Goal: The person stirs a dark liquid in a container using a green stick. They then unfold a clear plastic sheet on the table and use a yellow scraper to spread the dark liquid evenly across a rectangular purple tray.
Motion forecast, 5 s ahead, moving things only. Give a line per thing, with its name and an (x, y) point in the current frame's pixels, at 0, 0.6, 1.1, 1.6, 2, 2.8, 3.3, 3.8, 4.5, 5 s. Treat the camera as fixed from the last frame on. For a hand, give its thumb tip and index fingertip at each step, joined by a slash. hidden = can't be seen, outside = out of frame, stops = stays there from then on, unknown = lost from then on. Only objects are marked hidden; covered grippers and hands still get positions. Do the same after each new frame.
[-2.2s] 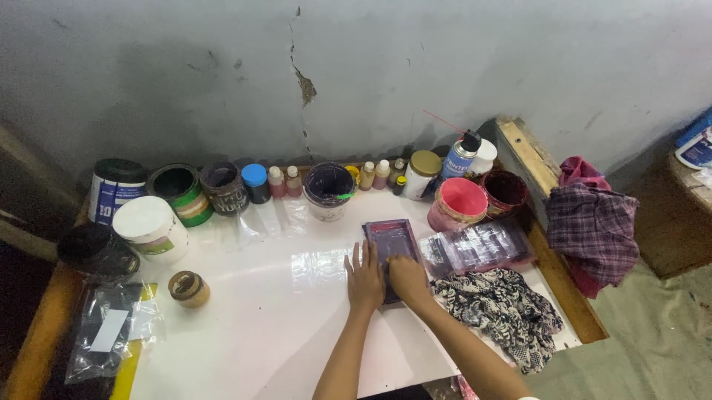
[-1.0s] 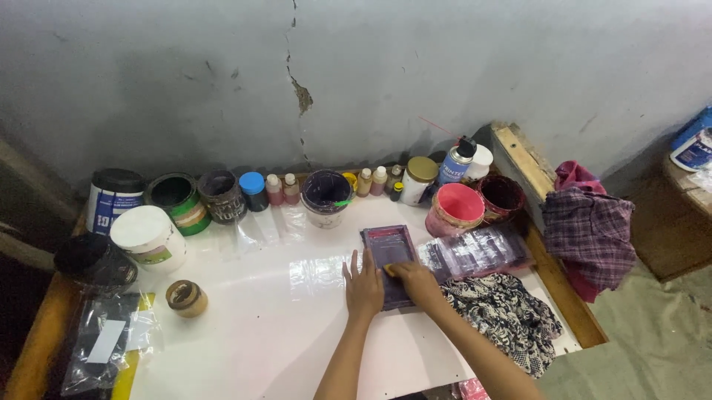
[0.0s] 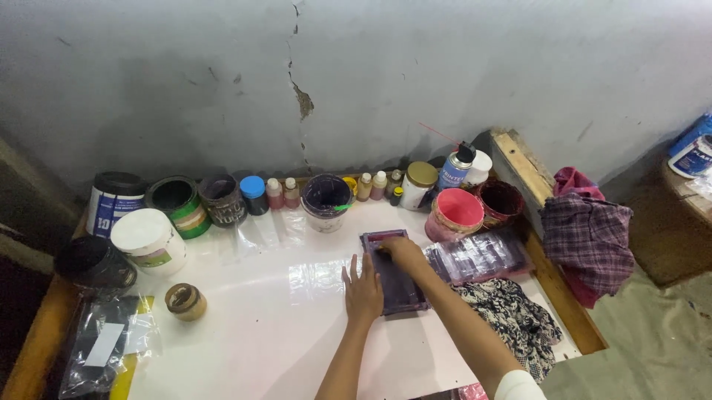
small yellow scraper: (384, 249) (390, 285) (395, 261) (394, 264) (401, 292) (408, 303) (417, 304) stops
left hand: (377, 274)/(371, 256) (374, 273)/(370, 254) (375, 275)/(371, 255) (374, 274)/(369, 255) (374, 273)/(369, 254) (376, 274)/(370, 256) (367, 286)/(364, 269) (380, 299)/(372, 279) (411, 324)/(365, 275) (409, 322)/(363, 276)
right hand: (382, 248)/(377, 246) (396, 285)/(387, 286) (402, 260)/(391, 259) (397, 265)/(390, 263) (410, 295)/(398, 292) (406, 307)/(404, 305) (428, 289)/(429, 282) (424, 287)/(427, 286) stops

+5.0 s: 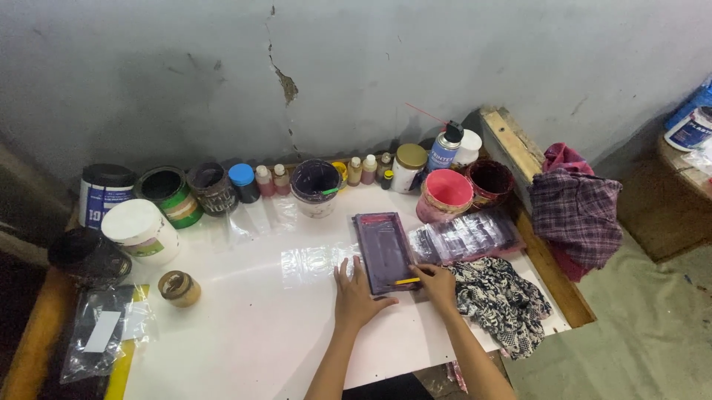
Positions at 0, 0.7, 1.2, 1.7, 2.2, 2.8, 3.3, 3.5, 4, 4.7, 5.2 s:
purple rectangular screen-printing frame: (387, 252) (388, 251) (383, 253) (342, 260) (352, 254) stops
small yellow scraper: (407, 281) (407, 281) (407, 281) (407, 281) (407, 281) (407, 281) (407, 281) (364, 285) (362, 287) (359, 265) (345, 244)
left hand: (400, 301)/(354, 257) (400, 300)/(355, 258) (396, 304)/(358, 257) (350, 305)/(313, 268) (362, 296)/(325, 261) (361, 298)/(325, 259) (366, 300)/(321, 258) (372, 299)/(329, 252) (365, 294)/(332, 257) (372, 294)/(330, 257) (371, 293)/(330, 258)
right hand: (410, 267)/(415, 267) (413, 267)/(417, 266) (409, 270)/(412, 265) (378, 278)/(373, 279) (385, 278)/(381, 268) (386, 281)/(383, 269) (391, 278)/(390, 265) (369, 290)/(370, 274) (364, 291)/(361, 286) (358, 268)/(368, 274) (346, 249)/(345, 245)

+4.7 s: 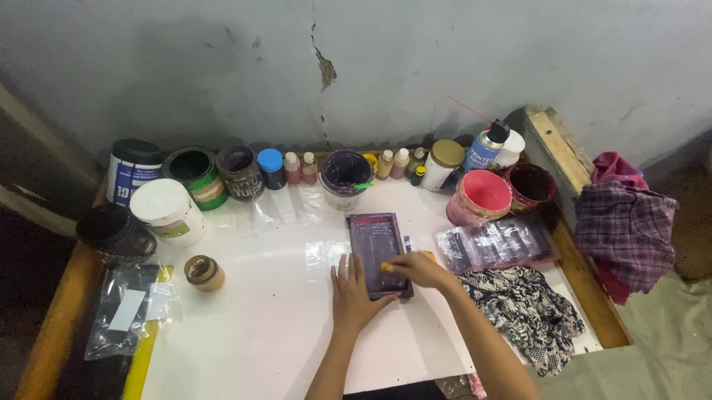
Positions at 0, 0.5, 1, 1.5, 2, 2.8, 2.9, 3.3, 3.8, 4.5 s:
small yellow scraper: (388, 267) (373, 242) (374, 268) (377, 275) (378, 267) (374, 253) (375, 260) (377, 282) (376, 239) (379, 277)
left hand: (398, 297)/(356, 254) (397, 296)/(357, 255) (392, 296)/(358, 255) (367, 248)/(352, 228) (358, 239)/(354, 221) stops
right hand: (386, 268)/(395, 276) (372, 247)/(371, 242) (385, 283)/(373, 267) (384, 279)/(375, 274) (378, 267)/(371, 266) (381, 255)/(371, 252) (380, 261)/(370, 258) (384, 286)/(375, 282) (377, 240)/(372, 239) (391, 287)/(377, 274)

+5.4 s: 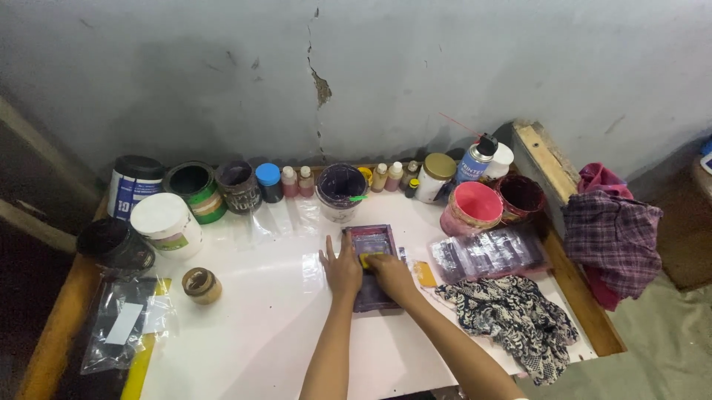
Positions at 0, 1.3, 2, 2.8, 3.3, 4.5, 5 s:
small yellow scraper: (367, 261) (373, 255) (379, 268) (371, 275) (379, 257) (379, 253) (372, 247)
right hand: (371, 265)/(365, 262) (377, 259)/(370, 257) (380, 274)/(376, 272) (374, 278)/(363, 277) (387, 263)/(379, 260) (383, 259)/(375, 257) (378, 249)/(368, 245)

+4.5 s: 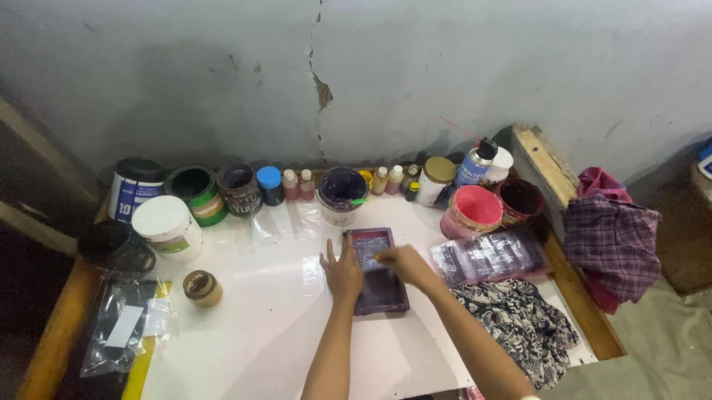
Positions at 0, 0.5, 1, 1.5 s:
small yellow scraper: (379, 257) (372, 250) (378, 286) (380, 250)
right hand: (384, 263)/(375, 260) (379, 253)/(369, 249) (386, 292)/(378, 287) (377, 254)/(376, 255)

